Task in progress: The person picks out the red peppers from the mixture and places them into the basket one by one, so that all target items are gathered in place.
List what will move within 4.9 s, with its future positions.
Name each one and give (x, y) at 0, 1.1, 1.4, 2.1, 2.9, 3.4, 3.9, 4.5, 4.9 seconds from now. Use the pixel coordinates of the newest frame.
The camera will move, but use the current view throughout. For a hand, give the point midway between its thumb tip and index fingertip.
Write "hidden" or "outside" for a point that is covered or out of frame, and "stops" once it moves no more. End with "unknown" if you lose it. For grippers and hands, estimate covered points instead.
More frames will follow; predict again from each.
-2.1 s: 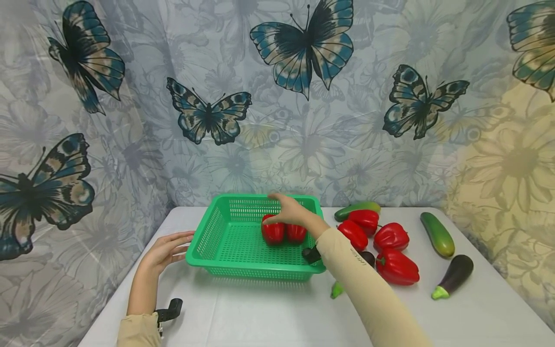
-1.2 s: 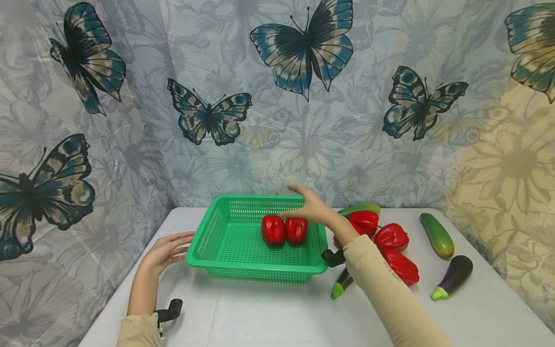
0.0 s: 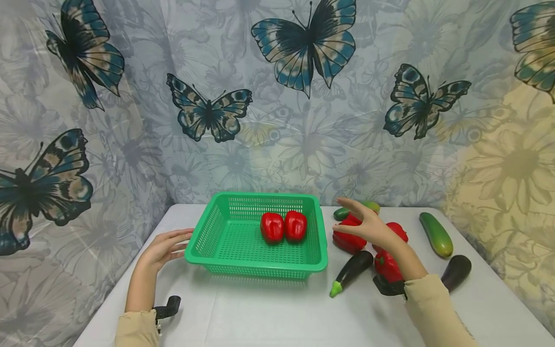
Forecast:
red bell pepper: (390, 267) (390, 267) (390, 267) (392, 268) (382, 269) (382, 268) (380, 257) (375, 246) (367, 236)
right hand: (346, 213) (394, 244) (398, 248) (401, 253) (394, 266) (397, 267) (397, 255) (391, 242) (384, 233)

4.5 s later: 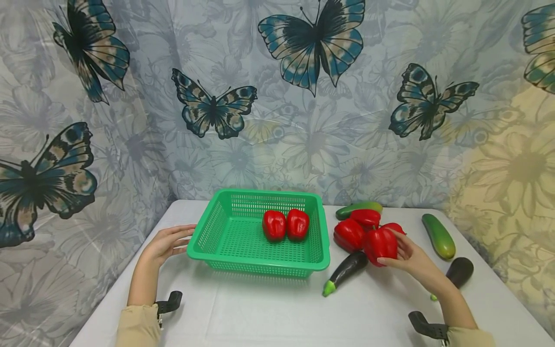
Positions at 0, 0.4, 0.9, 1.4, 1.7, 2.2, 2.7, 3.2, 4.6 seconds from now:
red bell pepper: (381, 247) (373, 236) (359, 227) (344, 215) (333, 208) (318, 201) (302, 194) (289, 195) (263, 196)
right hand: (394, 243) (387, 234) (372, 222) (358, 212) (347, 206) (329, 198) (311, 193) (297, 193) (270, 194)

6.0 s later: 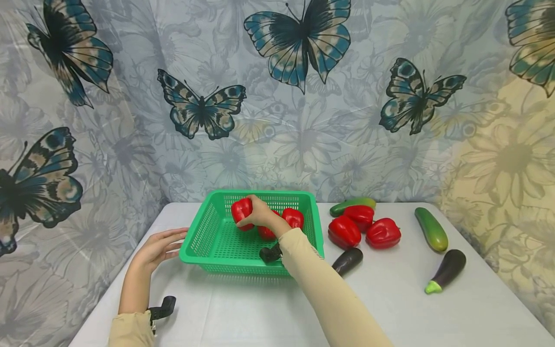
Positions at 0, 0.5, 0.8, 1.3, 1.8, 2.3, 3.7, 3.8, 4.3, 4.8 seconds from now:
red bell pepper: (243, 213) (245, 216) (245, 218) (245, 220) (244, 224) stops
right hand: (248, 211) (250, 213) (250, 214) (250, 217) (250, 223) (249, 217) (269, 199) (273, 198) (296, 197) (319, 200)

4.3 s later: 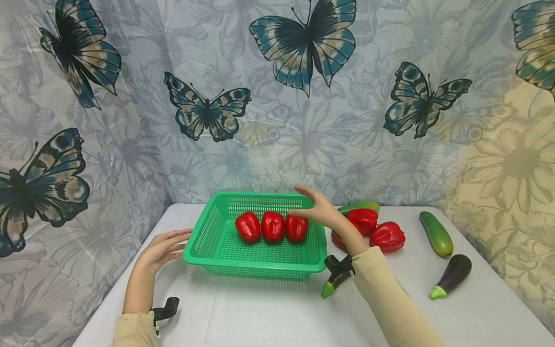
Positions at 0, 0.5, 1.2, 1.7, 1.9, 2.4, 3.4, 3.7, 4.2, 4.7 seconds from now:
red bell pepper: (347, 236) (347, 236) (347, 236) (347, 236) (345, 234) (342, 235) (340, 235) (338, 237) (340, 232) (344, 224)
right hand: (299, 199) (323, 203) (345, 215) (352, 223) (351, 226) (349, 229) (349, 231) (347, 233) (351, 228) (356, 221)

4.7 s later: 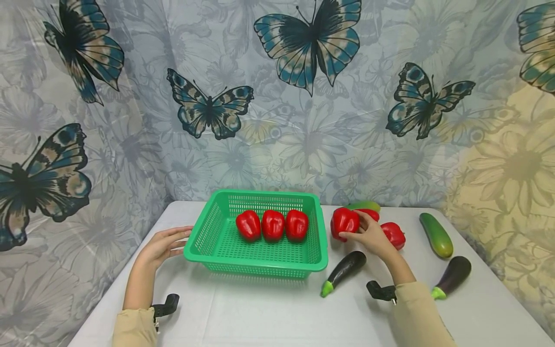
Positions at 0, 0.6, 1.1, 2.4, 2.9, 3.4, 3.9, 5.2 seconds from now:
red bell pepper: (345, 224) (340, 214) (329, 210) (301, 221) (299, 224) (299, 229) (298, 235) (296, 249)
right hand: (357, 221) (352, 211) (340, 206) (312, 214) (307, 219) (304, 229) (301, 235) (300, 247)

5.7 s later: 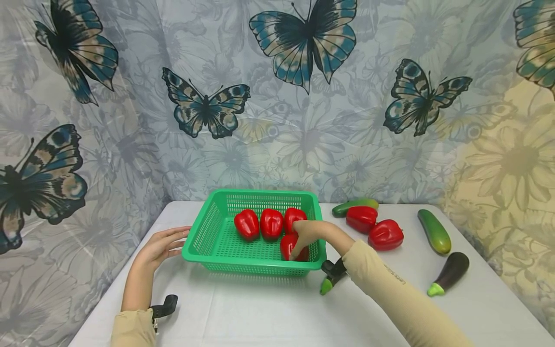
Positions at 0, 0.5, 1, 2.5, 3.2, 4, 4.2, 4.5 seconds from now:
right hand: (298, 246) (299, 238) (309, 225) (368, 214) (391, 222) (396, 230) stops

